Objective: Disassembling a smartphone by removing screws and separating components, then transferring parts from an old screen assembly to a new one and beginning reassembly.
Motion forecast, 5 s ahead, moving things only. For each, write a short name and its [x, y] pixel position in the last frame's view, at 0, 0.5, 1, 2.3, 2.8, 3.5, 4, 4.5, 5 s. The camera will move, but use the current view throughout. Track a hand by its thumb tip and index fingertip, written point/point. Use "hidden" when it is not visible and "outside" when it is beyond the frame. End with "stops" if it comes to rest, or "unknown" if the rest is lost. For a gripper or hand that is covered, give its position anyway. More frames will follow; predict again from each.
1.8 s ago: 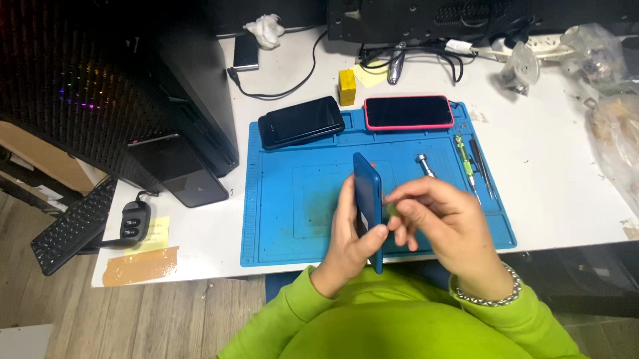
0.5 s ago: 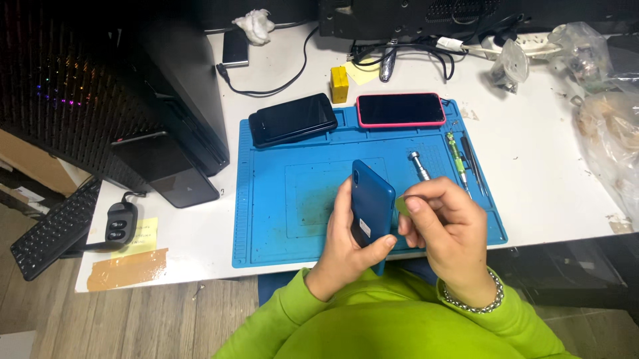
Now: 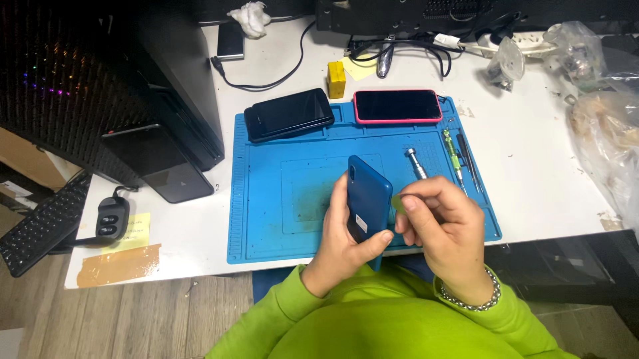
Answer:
smartphone body with screen and battery: [382, 212] [385, 214] [385, 214] [349, 193] [340, 191] [319, 189] [315, 190] stops
blue phone back cover: [367, 208] [370, 210] [372, 210] [342, 194] [335, 192] [317, 191] [307, 191] stops
thin opening pick: [396, 202] [402, 204] [399, 202] hidden hidden hidden [350, 230] [348, 229] [345, 229]
left hand: [392, 238]/[357, 166] [398, 242]/[353, 165] [399, 244]/[353, 159] [353, 200]/[321, 162] [370, 215]/[306, 159] [341, 191]/[301, 160] [316, 185]/[316, 171] [313, 184]/[317, 181] [324, 189]/[312, 162]
right hand: [407, 197]/[399, 199] [417, 198]/[403, 199] [410, 198]/[401, 201] [368, 246]/[372, 251] [370, 244]/[375, 240] [371, 229]/[363, 228] [357, 232]/[348, 227] [355, 230]/[350, 228] [351, 228]/[350, 231]

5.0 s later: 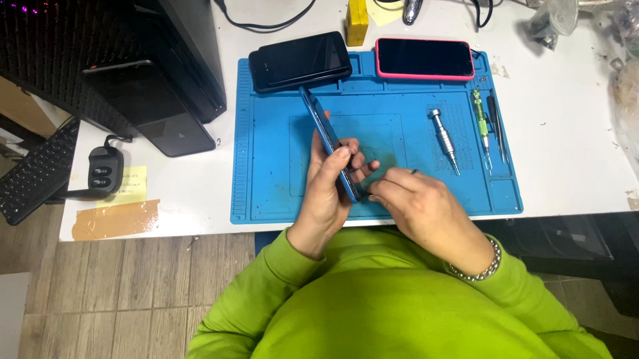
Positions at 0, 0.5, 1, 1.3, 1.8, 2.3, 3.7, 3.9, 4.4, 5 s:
smartphone body with screen and battery: [332, 146] [322, 139] [319, 145] [325, 144] [329, 141] [362, 154] [442, 117] [436, 119] [447, 117] [451, 119]
blue phone back cover: [327, 147] [318, 142] [317, 151] [323, 150] [327, 145] [363, 154] [318, 114] [314, 117] [341, 158] [339, 157]
thin opening pick: [365, 192] [358, 191] [371, 185] [380, 181] [510, 188] stops
black plastic motherboard cover: hidden hidden hidden hidden hidden hidden [279, 122] [276, 124] [310, 136] [344, 124]
left hand: [346, 147]/[330, 116] [335, 143]/[315, 117] [343, 153]/[309, 117] [341, 154]/[318, 117] [341, 150]/[330, 120] [397, 189]/[341, 102] [318, 135]/[335, 125] [326, 134]/[338, 138] [340, 174]/[349, 192] [318, 147]/[310, 117]
right hand: [372, 192]/[370, 194] [365, 190]/[362, 188] [375, 183]/[371, 173] [396, 183]/[392, 172] [509, 186]/[512, 169] [376, 213]/[378, 143] [470, 159]/[432, 131] [468, 161]/[429, 134] [482, 158]/[435, 139] [490, 158]/[445, 141]

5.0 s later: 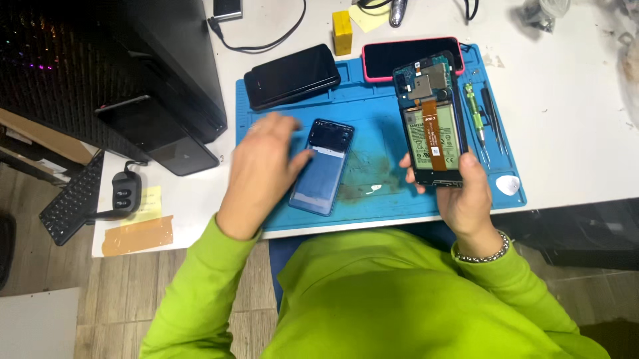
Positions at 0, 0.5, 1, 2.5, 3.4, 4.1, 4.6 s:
smartphone body with screen and battery: [431, 120] [429, 122] [447, 119] [443, 120] stops
blue phone back cover: [321, 167] [321, 167] [321, 167] [335, 137] [303, 113] [303, 122] [300, 126]
black plastic motherboard cover: [330, 135] [343, 135] [386, 151] [378, 169] stops
left hand: [308, 158]/[298, 131] [328, 136]/[337, 123] [361, 165]/[379, 147] [317, 145]/[334, 129] [287, 100]/[301, 92] [329, 151]/[333, 117] [318, 147]/[323, 124]

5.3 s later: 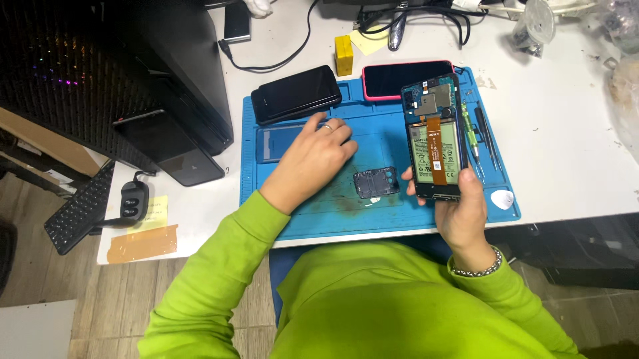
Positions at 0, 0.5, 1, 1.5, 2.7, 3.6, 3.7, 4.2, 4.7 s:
smartphone body with screen and battery: [434, 138] [435, 137] [465, 139] [463, 143] [561, 134] [555, 139] [555, 137] [560, 139] [558, 140]
black plastic motherboard cover: [376, 182] [376, 182] [376, 182] [387, 182] [417, 129] [416, 125] [416, 123] [409, 120] [409, 120]
silver screwdriver: hidden hidden [434, 135] [434, 135] [434, 135] [434, 135] [434, 135] [463, 160] [469, 156]
left hand: [346, 149]/[348, 148] [346, 153]/[342, 155] [360, 183]/[361, 173] [381, 197]/[390, 167] [405, 127]/[412, 127] [404, 139]/[407, 119] [401, 139]/[404, 121] [455, 152]/[449, 154] [426, 121]/[426, 127]
right hand: [466, 173]/[428, 156] [466, 173]/[428, 156] [499, 180]/[434, 154] [507, 180]/[435, 154] [557, 180]/[542, 132] [552, 184]/[531, 145] [552, 182]/[529, 144] [551, 182]/[537, 139] [551, 185]/[540, 143]

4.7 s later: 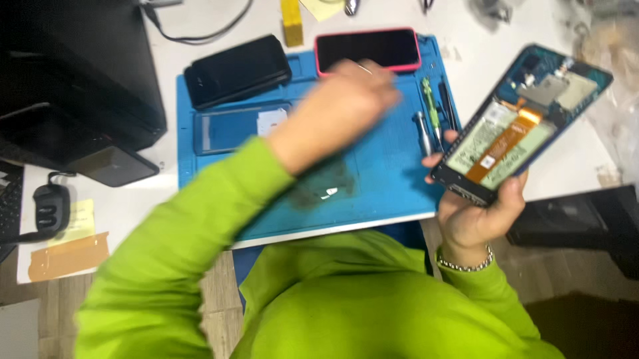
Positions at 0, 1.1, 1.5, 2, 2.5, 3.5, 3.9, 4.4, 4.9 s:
smartphone body with screen and battery: [519, 126] [502, 125] [502, 127] [502, 127] [499, 126] [449, 135] [352, 171] [343, 172] [317, 204]
left hand: [380, 104]/[380, 111] [306, 141]/[297, 148] [325, 129]/[316, 137] [348, 132]/[336, 138] [324, 137]/[312, 142] [330, 172]/[334, 165] [329, 209]/[330, 181] [296, 196]/[283, 163] [329, 235]/[324, 172]
right hand: [509, 176]/[501, 128] [501, 177]/[489, 129] [502, 177]/[490, 129] [503, 177]/[488, 130] [501, 178]/[485, 130] [489, 173]/[446, 141] [390, 202]/[342, 176] [374, 184]/[368, 146] [351, 164]/[336, 132]

